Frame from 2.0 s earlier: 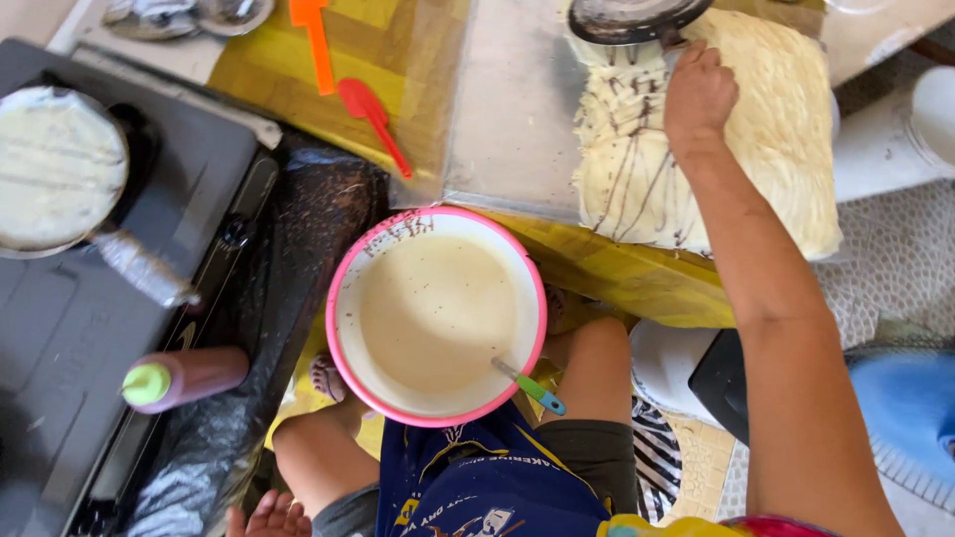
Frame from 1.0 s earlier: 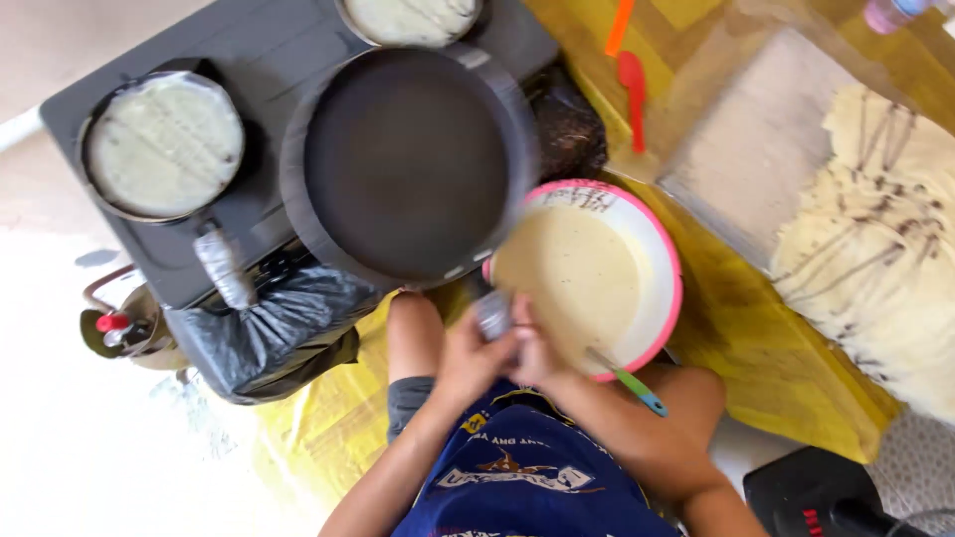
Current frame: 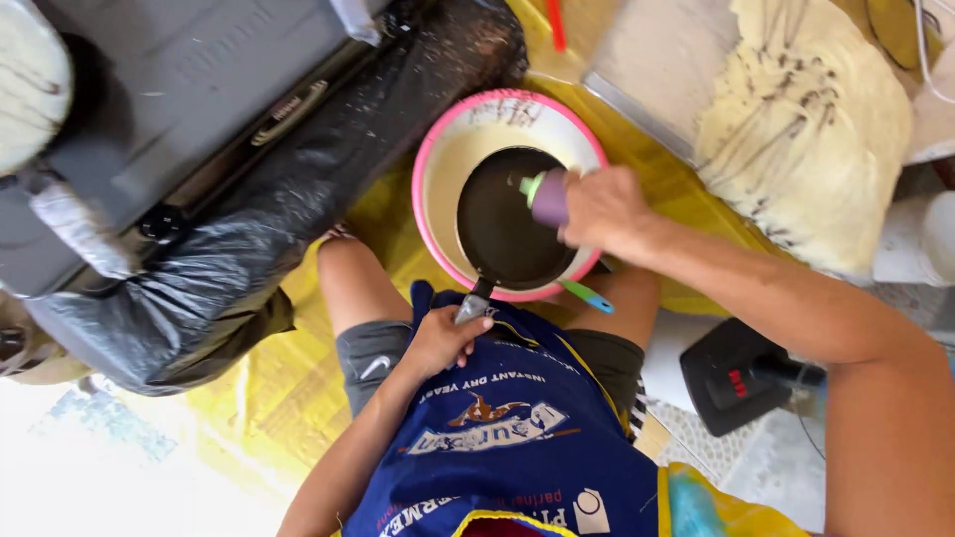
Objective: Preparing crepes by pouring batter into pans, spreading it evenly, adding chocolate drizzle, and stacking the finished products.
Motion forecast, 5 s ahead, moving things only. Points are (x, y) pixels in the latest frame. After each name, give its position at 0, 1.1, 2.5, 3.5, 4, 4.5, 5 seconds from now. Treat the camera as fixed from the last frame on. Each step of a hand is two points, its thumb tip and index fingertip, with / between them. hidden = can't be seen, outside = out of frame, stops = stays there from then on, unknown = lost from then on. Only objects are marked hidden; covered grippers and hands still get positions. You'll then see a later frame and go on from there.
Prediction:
small black frying pan with wrapped handle: (519, 218) (84, 240) (487, 164) (543, 197) (561, 179) (580, 183) (543, 176)
chocolate squeeze bottle with green cap: (558, 198) (317, 122) (317, 114) stops
ladle with green handle: (575, 288) (575, 288) (565, 199) (572, 196) (625, 182) (641, 185) (580, 245)
left hand: (487, 321)/(470, 333) (286, 375)/(284, 384) (451, 246)/(438, 269) (499, 247)/(490, 276) (495, 276)/(479, 291) (510, 278)/(497, 296) (457, 254)/(427, 260)
right hand: (561, 243)/(575, 194) (311, 166)/(346, 85) (635, 261)/(631, 231) (629, 265)/(631, 234) (658, 261)/(673, 232) (672, 265)/(691, 237) (613, 287)/(617, 268)

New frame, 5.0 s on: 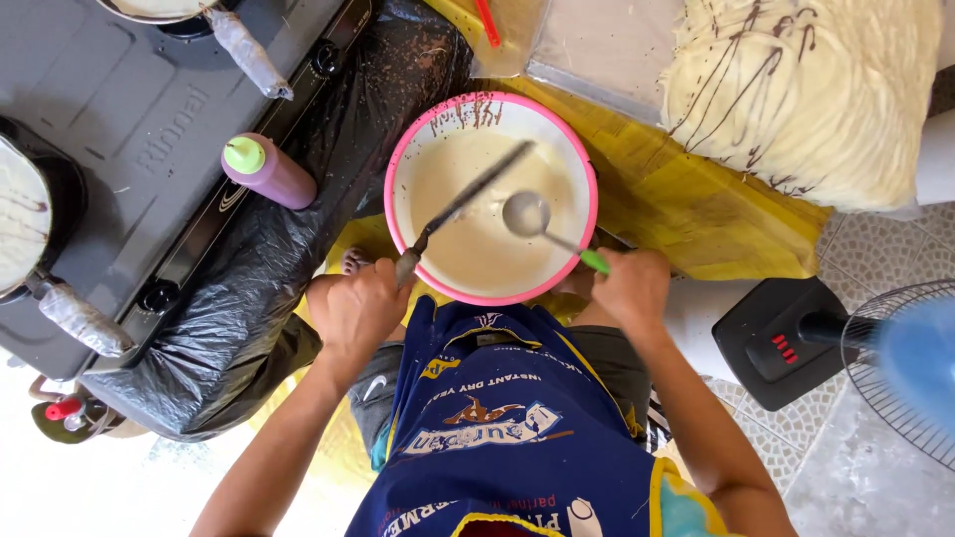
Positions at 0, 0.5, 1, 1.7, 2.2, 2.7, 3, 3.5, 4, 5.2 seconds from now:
small black frying pan with wrapped handle: (477, 185) (481, 210) (447, 184) outside outside outside outside outside outside hidden
small black frying pan with wrapped handle: (161, 7) (161, 7) (161, 7) outside outside outside outside outside (231, 150) (460, 228)
chocolate squeeze bottle with green cap: (270, 172) (270, 172) (270, 172) (270, 172) (270, 172) (270, 172) (270, 172) (270, 172) hidden (533, 214)
ladle with green handle: (555, 239) (543, 266) (560, 279) stops
left hand: (413, 277)/(382, 289) (401, 288)/(397, 290) (433, 276)/(420, 294) (254, 33)/(281, 64) (212, 21)/(242, 43) (328, 158)/(410, 194) (377, 208)/(424, 232) (477, 271)/(468, 260) (390, 281)/(378, 267) (454, 333)/(450, 352)
right hand: (596, 276)/(599, 254) (578, 291)/(576, 278) (494, 184)/(491, 168) outside (714, 101)/(690, 91) (798, 45)/outside (818, 8)/outside outside (402, 257)/(378, 253) (544, 262)/(552, 215)

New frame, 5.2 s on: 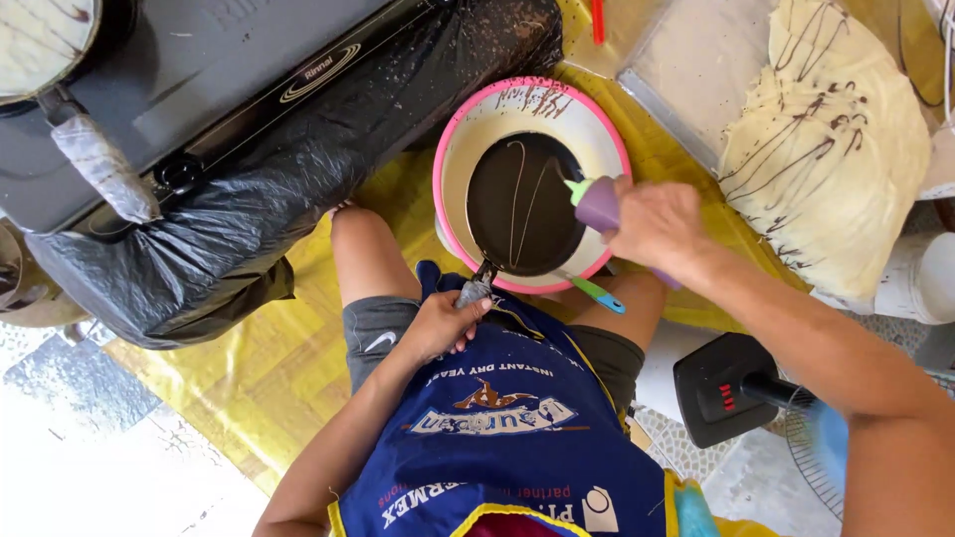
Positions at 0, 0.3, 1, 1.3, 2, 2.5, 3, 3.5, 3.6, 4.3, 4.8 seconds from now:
small black frying pan with wrapped handle: (527, 203) (484, 183) (339, 164) (484, 193) (519, 177) (495, 144) (530, 114) (570, 205) (575, 206) (608, 185) (536, 172)
chocolate squeeze bottle with green cap: (612, 212) (622, 183) (347, 78) stops
ladle with green handle: (582, 285) (582, 285) (576, 270) (573, 263) (614, 228) (618, 168) (619, 203) (617, 205) (622, 206) (609, 224) (591, 260)
left hand: (489, 303)/(476, 320) (448, 299)/(444, 315) (369, 333)/(362, 355) (450, 293)/(427, 328) (463, 244)/(450, 268) (444, 233)/(446, 261) (498, 241)/(500, 263) (513, 269)/(494, 289) (515, 274)/(496, 292) (537, 290)/(529, 308) (468, 255)/(432, 260)
right hand: (607, 259)/(621, 218) (586, 193)/(621, 152) (496, 235)/(501, 216) (598, 274)/(599, 278) (666, 292)/(670, 260) (669, 251)/(675, 217) (688, 285)/(683, 255) (651, 280)/(664, 253) (655, 281)/(667, 255) (653, 300)/(668, 273) (625, 307)/(624, 289)

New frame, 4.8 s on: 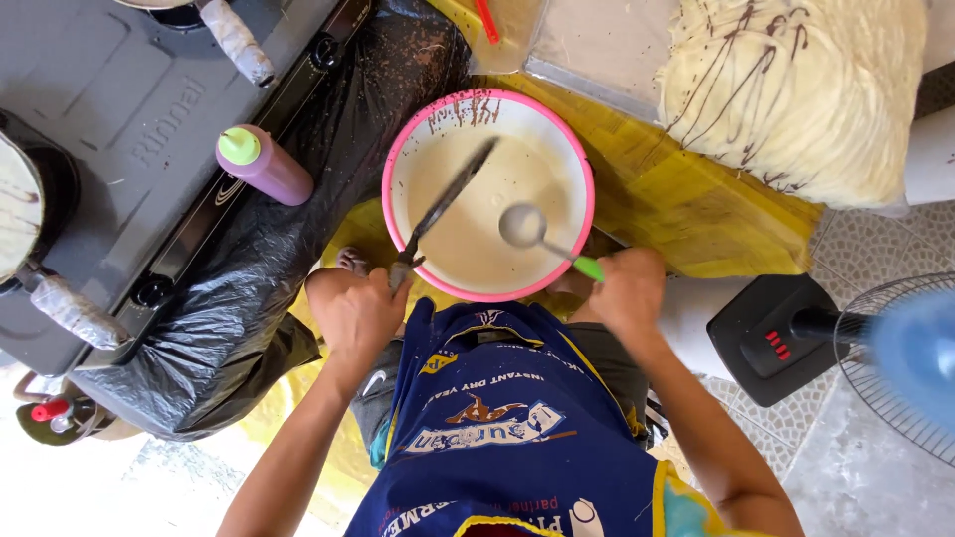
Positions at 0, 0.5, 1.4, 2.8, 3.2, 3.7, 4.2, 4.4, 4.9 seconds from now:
small black frying pan with wrapped handle: (455, 186) (483, 211) (460, 185) (5, 208) outside hidden hidden hidden outside
small black frying pan with wrapped handle: (15, 209) (15, 209) (15, 209) outside (447, 25) outside outside outside (86, 261)
ladle with green handle: (554, 248) (541, 278) stops
left hand: (414, 284)/(383, 299) (413, 293)/(396, 302) (450, 281)/(443, 293) (27, 296)/(71, 310) (47, 281)/(85, 291) unknown
right hand: (601, 285)/(599, 266) (562, 299)/(552, 281) (696, 85)/(697, 79) (180, 158)/(140, 158) (556, 157)/(510, 149) (798, 39)/outside (818, 15)/outside (723, 8)/outside (302, 251)/(312, 260)

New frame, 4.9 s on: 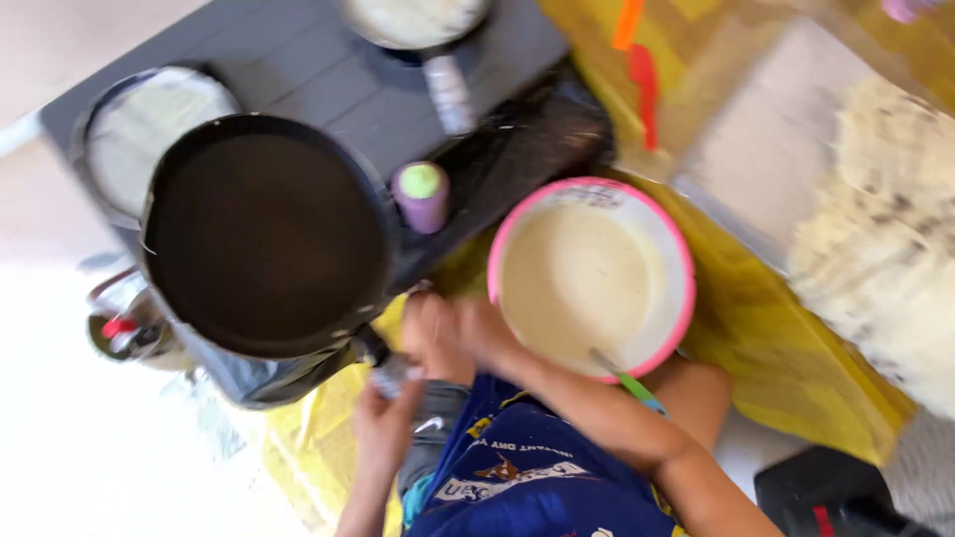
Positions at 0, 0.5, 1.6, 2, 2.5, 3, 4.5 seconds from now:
small black frying pan with wrapped handle: (269, 236) (389, 266) (347, 243) (282, 266) (545, 285) (571, 268) (614, 294)
chocolate squeeze bottle with green cap: (422, 197) (503, 261) (519, 219) (411, 206) stops
ladle with green handle: (622, 377) (622, 377) (622, 377) (626, 364) (630, 346) (674, 347) (668, 303)
left hand: (418, 376)/(411, 373) (416, 392)/(414, 419) (397, 404)/(394, 415) (387, 432)/(388, 421) (502, 381)/(475, 400) (512, 335)/(489, 352) (553, 324)/(543, 355)
right hand: (448, 288)/(446, 295) (477, 296)/(505, 228) (497, 241)/(530, 188) (446, 260)/(471, 218) (670, 368)/(668, 369) (740, 408)/(741, 380) (724, 386)/(732, 354)

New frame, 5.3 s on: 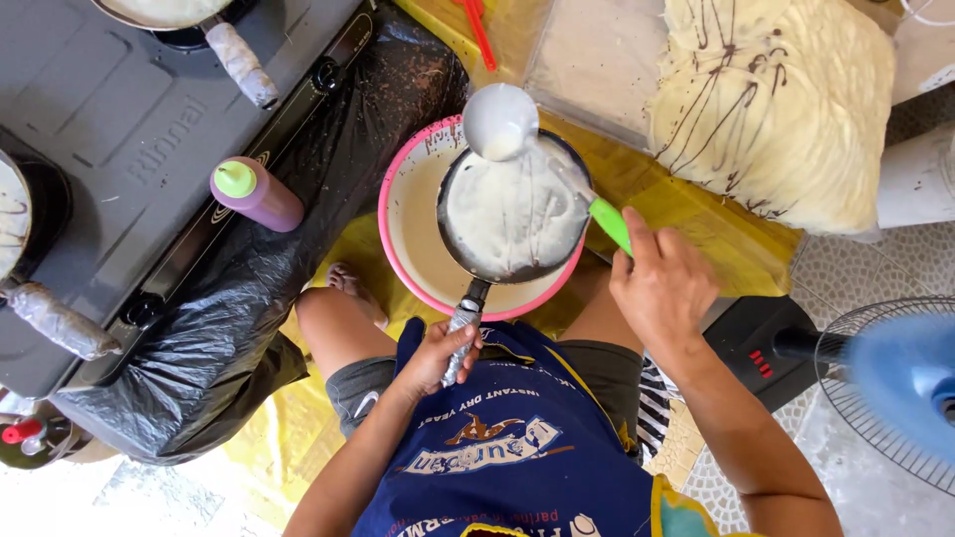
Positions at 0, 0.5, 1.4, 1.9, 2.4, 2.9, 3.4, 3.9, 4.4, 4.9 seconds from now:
small black frying pan with wrapped handle: (167, 9) (167, 9) (167, 9) outside outside outside outside outside (247, 91) (42, 333)
small black frying pan with wrapped handle: (515, 206) (443, 202) (456, 200) (404, 172) outside outside stops
ladle with green handle: (564, 176) (572, 219) (552, 293) (552, 293) (552, 293) (552, 293) (552, 293) (552, 293) (552, 293) hidden
left hand: (473, 326)/(478, 343) (419, 291)/(387, 310) (415, 297)/(398, 313) (418, 259)/(417, 283) (243, 39)/(271, 63) (222, 56)/(278, 82) (398, 241)/(444, 261) (474, 270)/(475, 278) (427, 281)/(401, 246) (241, 414)/(243, 428)
right hand: (632, 249)/(628, 216) (622, 269)/(622, 248) (540, 225)/(549, 226) (207, 20)/(210, 48) (567, 77)/(534, 85) (709, 155)/(698, 139) (781, 109)/(795, 67) (810, 20)/outside (424, 230)/(419, 265) (241, 231)/(263, 167)

